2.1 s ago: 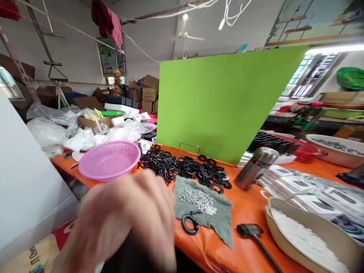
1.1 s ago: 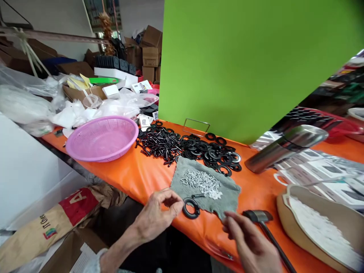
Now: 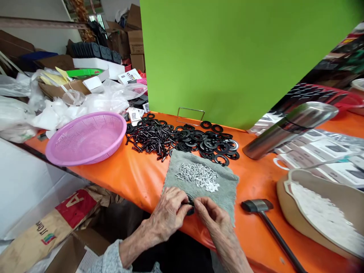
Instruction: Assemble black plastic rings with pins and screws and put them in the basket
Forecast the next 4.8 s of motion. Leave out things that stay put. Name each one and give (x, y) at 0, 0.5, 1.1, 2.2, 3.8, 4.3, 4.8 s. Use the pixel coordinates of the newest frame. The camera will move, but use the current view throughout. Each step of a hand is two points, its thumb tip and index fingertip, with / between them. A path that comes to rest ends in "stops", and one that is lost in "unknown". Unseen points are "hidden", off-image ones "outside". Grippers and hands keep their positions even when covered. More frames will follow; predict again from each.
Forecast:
black plastic ring: (188, 205) (182, 207) (181, 206) (183, 211) stops
black plastic pin: (192, 202) (214, 221) (191, 207) (189, 204) (185, 206) (184, 205) (181, 206)
left hand: (189, 205)/(188, 207) (186, 216)/(187, 200) (186, 208)/(188, 210) (186, 206)/(189, 205) (181, 207)/(182, 214) (180, 206)/(182, 214) (177, 206)/(180, 211)
right hand: (198, 198)/(195, 204) (221, 220)/(220, 225) (198, 204)/(193, 207) (194, 205)/(193, 208) unknown

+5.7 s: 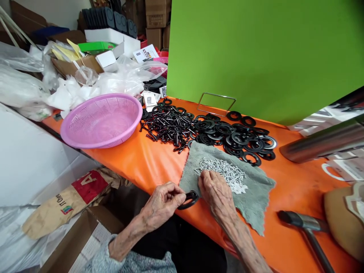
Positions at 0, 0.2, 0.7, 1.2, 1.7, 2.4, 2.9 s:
black plastic ring: (188, 200) (188, 202) (193, 206) (198, 218) (196, 225) (179, 211) (178, 212)
black plastic pin: (189, 196) (189, 196) (194, 202) (195, 214) (193, 218) (178, 205) (178, 206)
left hand: (188, 195)/(187, 200) (187, 196)/(186, 200) (194, 201)/(193, 206) (194, 217)/(196, 221) (189, 221)/(193, 226) (176, 202)/(177, 207) (176, 202)/(176, 208)
right hand: (203, 177)/(199, 182) (203, 179)/(197, 180) (201, 206)/(201, 189) (194, 232)/(198, 206) (191, 240)/(192, 213) (205, 180)/(201, 177) (201, 199)/(200, 198)

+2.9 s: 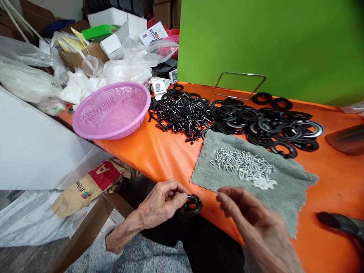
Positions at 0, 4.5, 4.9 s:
black plastic ring: (191, 206) (108, 110) (123, 124)
left hand: (188, 196)/(189, 201) (117, 104)/(112, 109) (158, 113)/(160, 116)

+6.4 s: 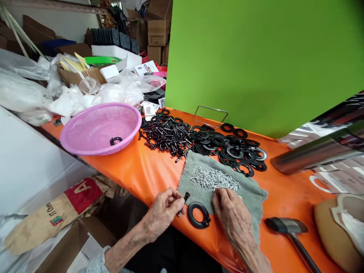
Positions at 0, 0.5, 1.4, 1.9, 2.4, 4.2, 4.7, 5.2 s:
black plastic ring: (198, 215) (198, 215) (198, 215) (195, 216) (198, 221) (197, 217) (196, 217) (191, 210)
black-handled hammer: (295, 239) (295, 239) (295, 239) (295, 239) (295, 239) hidden hidden (300, 254)
black plastic pin: (184, 203) (190, 207) (194, 227) (227, 242) (203, 215) (198, 213) (198, 213) (192, 205)
left hand: (189, 197)/(182, 203) (193, 205)/(188, 212) (195, 228)/(196, 230) (202, 229)/(198, 205) (205, 219)/(208, 221) (195, 214)/(197, 221) (195, 216)/(196, 221) (190, 206)/(190, 212)
right hand: (215, 194)/(213, 198) (207, 210)/(207, 210) (206, 227)/(201, 225) (241, 252)/(237, 255) (214, 219)/(210, 221) unknown

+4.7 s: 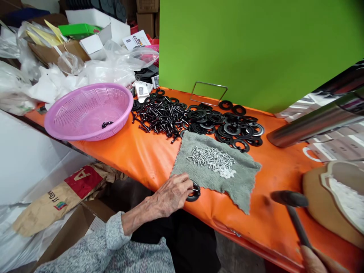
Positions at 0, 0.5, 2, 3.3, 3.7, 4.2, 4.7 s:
black plastic ring: (192, 192) (187, 186) (188, 210) (178, 198) (179, 203) (177, 202) (182, 202)
black plastic pin: (194, 188) (188, 181) (186, 206) (177, 194) (179, 197) (175, 199) (184, 199)
small silver screw: hidden hidden hidden (194, 190) (188, 200) (184, 199) (189, 207)
left hand: (191, 191)/(192, 195) (186, 183)/(186, 187) (187, 210)/(186, 213) (180, 194)/(180, 197) (178, 198)/(180, 201) (176, 199)/(181, 201) (181, 200)/(187, 202)

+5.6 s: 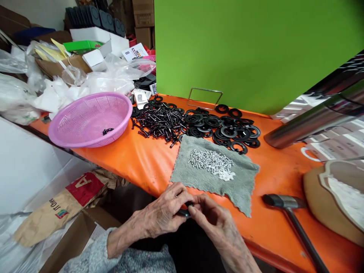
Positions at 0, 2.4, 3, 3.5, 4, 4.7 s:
black plastic ring: (184, 210) (147, 162) (77, 131) stops
black plastic pin: hidden hidden hidden hidden (174, 168) (179, 185)
left hand: (187, 212)/(197, 208) (160, 164)/(164, 160) (93, 114)/(90, 112) (172, 147)/(174, 146) (173, 175)/(171, 177) (178, 185)/(183, 192)

